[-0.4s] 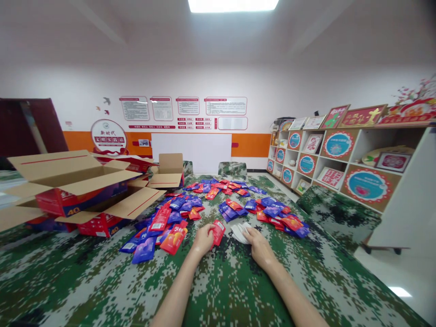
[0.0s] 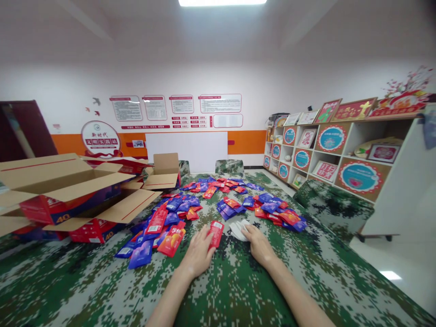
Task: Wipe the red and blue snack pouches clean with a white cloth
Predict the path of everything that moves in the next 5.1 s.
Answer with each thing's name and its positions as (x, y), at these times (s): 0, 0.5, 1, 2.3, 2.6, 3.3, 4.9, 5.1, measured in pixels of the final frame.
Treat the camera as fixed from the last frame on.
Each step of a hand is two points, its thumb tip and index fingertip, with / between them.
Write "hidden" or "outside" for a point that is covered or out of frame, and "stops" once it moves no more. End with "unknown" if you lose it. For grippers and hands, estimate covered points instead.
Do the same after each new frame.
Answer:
white cloth: (240, 230) (239, 230) (216, 222) (205, 232) (210, 220) (235, 231) (243, 233) (243, 233)
left hand: (213, 247)/(217, 233) (210, 259)/(216, 248) (209, 259)/(216, 249) (207, 259)/(215, 250) (207, 259)/(215, 248) (217, 240)/(216, 227) (239, 193)/(241, 188) (227, 203)/(228, 194)
right hand: (255, 241)/(242, 229) (255, 240)/(242, 229) (231, 230)/(218, 220) (217, 242)/(206, 231) (217, 226)/(208, 216) (250, 243)/(237, 229) (257, 248)/(245, 232) (262, 247)/(246, 232)

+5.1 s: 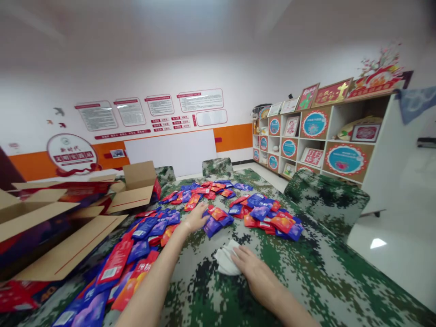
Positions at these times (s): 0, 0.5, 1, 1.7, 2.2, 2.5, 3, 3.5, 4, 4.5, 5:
white cloth: (228, 258) (226, 260) (227, 259) (226, 259) (218, 249) (182, 274) (189, 249) (178, 281) (184, 259) (197, 247) (227, 249)
red snack pouch: (217, 213) (219, 214) (213, 211) (198, 267) (198, 269) (199, 269) (200, 270) (195, 258) (200, 273) (201, 269) (199, 265)
left hand: (208, 217)/(209, 204) (219, 222)/(219, 210) (208, 216)/(215, 210) (186, 297)/(201, 275) (191, 310)/(199, 279) (190, 321)/(200, 295) (190, 318)/(200, 288) (190, 321)/(199, 297) (190, 315)/(200, 285) (191, 318)/(201, 287) (194, 299)/(201, 275)
right hand: (252, 274)/(230, 256) (250, 279)/(228, 258) (249, 276)/(228, 257) (248, 272)/(228, 258) (237, 259)/(220, 245) (197, 287)/(180, 275) (197, 257)/(190, 250) (196, 288)/(177, 277) (195, 267)/(186, 255) (212, 251)/(198, 241) (247, 262)/(230, 248)

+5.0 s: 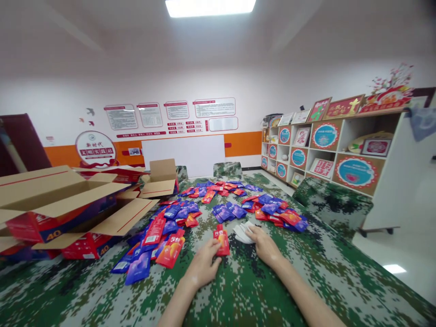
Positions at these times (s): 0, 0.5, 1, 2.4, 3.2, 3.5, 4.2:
white cloth: (244, 233) (245, 233) (246, 234) (212, 232) (211, 229) (207, 250) (219, 230)
red snack pouch: (221, 242) (224, 232) (218, 241) (216, 249) (215, 247) (215, 241) (215, 246)
left hand: (222, 259)/(226, 245) (229, 249)/(227, 226) (213, 243)/(219, 232) (216, 277)/(222, 256) (216, 276)/(221, 254) (217, 276)/(221, 258) (216, 276)/(221, 254)
right hand: (260, 244)/(246, 232) (261, 244)/(246, 232) (261, 244)/(246, 233) (233, 240)/(216, 229) (221, 231)/(211, 227) (220, 257)/(205, 246) (233, 234)/(220, 226)

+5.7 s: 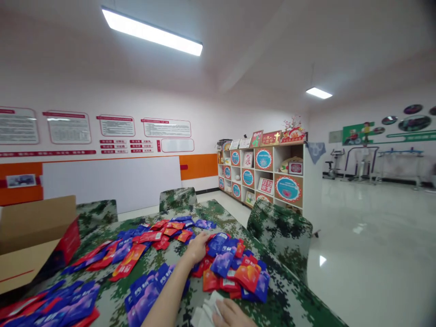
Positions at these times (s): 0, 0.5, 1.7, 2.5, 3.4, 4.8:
white cloth: (208, 312) (206, 321) (206, 326) outside outside outside
blue snack pouch: hidden (139, 289) (123, 320) outside outside outside
left hand: (206, 245)/(213, 237) (196, 241)/(202, 235) outside/(128, 318) unknown
right hand: outside/(211, 318) outside/(211, 315) outside/(209, 322) outside/(201, 321) outside outside

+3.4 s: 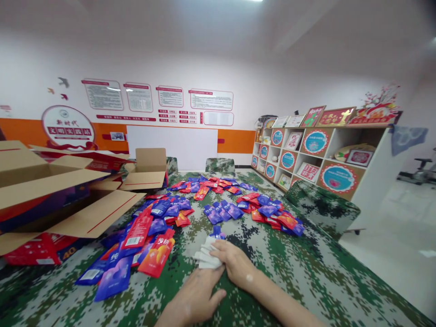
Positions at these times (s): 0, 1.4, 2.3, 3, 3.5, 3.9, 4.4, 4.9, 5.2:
white cloth: (209, 253) (215, 242) (216, 248) (230, 224) (241, 234) (241, 235) (241, 234) (241, 233) (236, 229)
blue snack pouch: (217, 236) (224, 237) (224, 236) (223, 244) (226, 231) (213, 232) (217, 242) (215, 241) (214, 241)
left hand: (223, 294)/(228, 263) (233, 291)/(238, 263) (232, 292)/(238, 265) (231, 287)/(236, 262) (230, 254)/(232, 240) (204, 237)/(212, 228) (214, 257)/(219, 240) (216, 278)/(224, 257) (216, 279)/(222, 257)
right hand: (222, 260)/(209, 253) (224, 251)/(214, 241) (229, 262)/(217, 249) (244, 231)/(230, 220) (257, 245)/(241, 233) (257, 246)/(242, 233) (258, 246)/(242, 234) (256, 245)/(242, 234) (253, 239)/(239, 228)

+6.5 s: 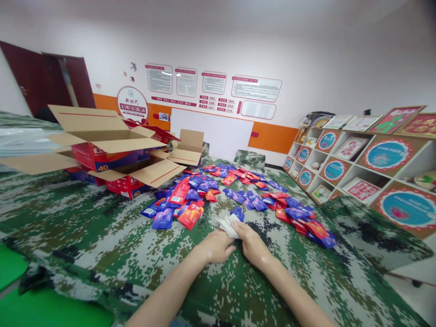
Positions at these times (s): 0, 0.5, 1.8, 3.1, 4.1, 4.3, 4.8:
white cloth: (230, 225) (233, 206) (261, 227) (263, 227) (266, 219) (244, 219) (235, 218)
blue snack pouch: (236, 218) (235, 224) (211, 178) hidden hidden hidden hidden
blue snack pouch: (229, 193) (229, 193) (229, 193) (239, 199) (241, 223) (241, 233) (240, 233)
left hand: (236, 250)/(242, 239) (236, 249)/(243, 235) (211, 181)/(211, 177) (242, 199)/(242, 195) (240, 249)/(247, 232) stops
right hand: (246, 238)/(230, 222) (247, 214)/(236, 204) (277, 242)/(264, 228) (279, 242)/(265, 229) (282, 235)/(268, 219) (261, 232)/(248, 217) (245, 228)/(234, 216)

